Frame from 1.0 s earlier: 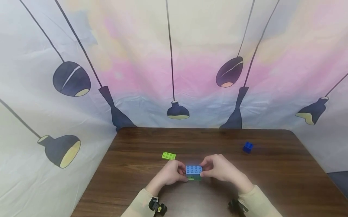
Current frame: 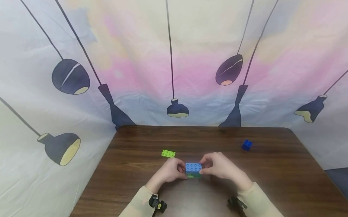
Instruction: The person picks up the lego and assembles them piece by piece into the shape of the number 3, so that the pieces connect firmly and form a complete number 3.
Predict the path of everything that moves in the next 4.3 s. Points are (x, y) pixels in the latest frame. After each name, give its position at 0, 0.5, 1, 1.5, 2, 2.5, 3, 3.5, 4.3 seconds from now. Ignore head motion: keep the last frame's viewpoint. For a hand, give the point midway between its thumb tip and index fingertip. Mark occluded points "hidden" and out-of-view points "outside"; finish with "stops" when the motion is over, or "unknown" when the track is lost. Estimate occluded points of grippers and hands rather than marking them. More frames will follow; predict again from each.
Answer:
right hand: (196, 170) (196, 169) (201, 165) (211, 156) (215, 153) (220, 151) (221, 150) (228, 146) (244, 142)

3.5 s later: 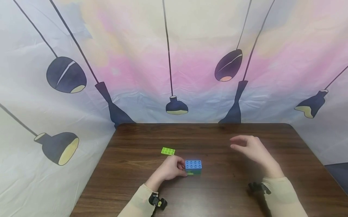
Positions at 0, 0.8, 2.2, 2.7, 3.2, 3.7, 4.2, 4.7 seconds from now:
right hand: (227, 143) (244, 139) (245, 141) (246, 142) (247, 143) (247, 143) (247, 143) (244, 142)

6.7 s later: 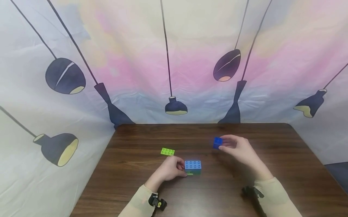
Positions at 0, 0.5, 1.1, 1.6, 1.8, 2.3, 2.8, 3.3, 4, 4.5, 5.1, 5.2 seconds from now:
dark blue 2x2 lego brick: (217, 143) (214, 145) (211, 147) (206, 151) (203, 154) (198, 160) stops
right hand: (216, 143) (212, 146) (210, 147) (204, 152) (201, 154) (197, 160) (195, 162) (195, 162) stops

